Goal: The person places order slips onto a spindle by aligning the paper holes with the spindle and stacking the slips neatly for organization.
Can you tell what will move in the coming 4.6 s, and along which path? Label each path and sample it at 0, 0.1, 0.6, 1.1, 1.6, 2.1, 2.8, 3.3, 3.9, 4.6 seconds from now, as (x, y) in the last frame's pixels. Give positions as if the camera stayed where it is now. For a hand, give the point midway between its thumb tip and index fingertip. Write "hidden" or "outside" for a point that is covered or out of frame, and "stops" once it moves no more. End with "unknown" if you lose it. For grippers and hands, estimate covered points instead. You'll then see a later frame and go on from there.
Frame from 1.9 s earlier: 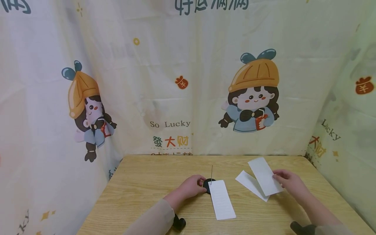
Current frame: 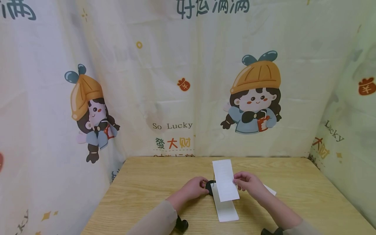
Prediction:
left hand: (209, 189) (209, 189) (208, 177) (213, 167) stops

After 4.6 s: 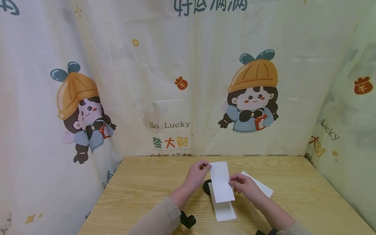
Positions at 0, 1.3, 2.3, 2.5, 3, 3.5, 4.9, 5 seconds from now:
white paper order slip: (222, 182) (222, 186) (221, 193) (221, 195) (222, 197) stops
left hand: (212, 168) (211, 173) (210, 180) (210, 181) (210, 184) stops
right hand: (230, 184) (229, 188) (229, 197) (230, 199) (230, 201) stops

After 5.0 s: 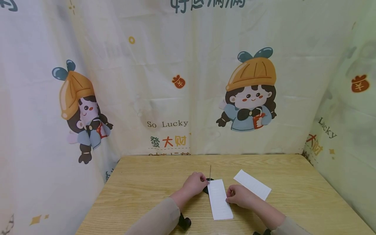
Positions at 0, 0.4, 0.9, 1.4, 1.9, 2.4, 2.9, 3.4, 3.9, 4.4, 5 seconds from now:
right hand: (229, 202) (228, 201) (237, 192) (253, 184) (258, 183) (258, 186) (258, 187) (257, 188) (257, 186) stops

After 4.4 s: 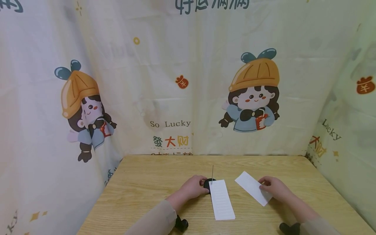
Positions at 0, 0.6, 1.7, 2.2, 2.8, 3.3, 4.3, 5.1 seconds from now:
white paper order slip: (254, 188) (255, 187) (238, 179) (232, 179) (229, 180) (225, 180) stops
left hand: (209, 187) (209, 188) (208, 187) (206, 176) (211, 168) (214, 166) stops
right hand: (261, 187) (261, 185) (247, 181) (241, 182) (237, 183) (233, 183) (231, 184) (230, 186)

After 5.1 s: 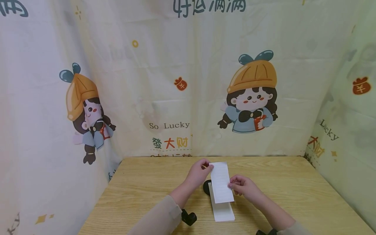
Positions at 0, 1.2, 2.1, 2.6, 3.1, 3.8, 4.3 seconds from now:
white paper order slip: (222, 183) (221, 184) (221, 184) (222, 186) (222, 187) (221, 188) (222, 191)
left hand: (213, 168) (213, 168) (212, 169) (212, 172) (212, 174) (212, 176) (211, 178)
right hand: (229, 187) (228, 188) (228, 188) (229, 190) (230, 192) (230, 196) (230, 199)

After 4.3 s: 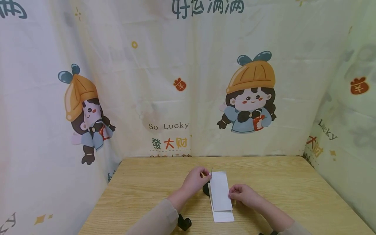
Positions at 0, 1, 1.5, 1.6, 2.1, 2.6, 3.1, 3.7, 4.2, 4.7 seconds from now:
white paper order slip: (221, 191) (221, 195) (222, 196) (222, 197) (221, 197) (220, 200) stops
left hand: (210, 178) (210, 184) (211, 184) (211, 184) (211, 183) (210, 185) (210, 187) (209, 187) (209, 191) (209, 194)

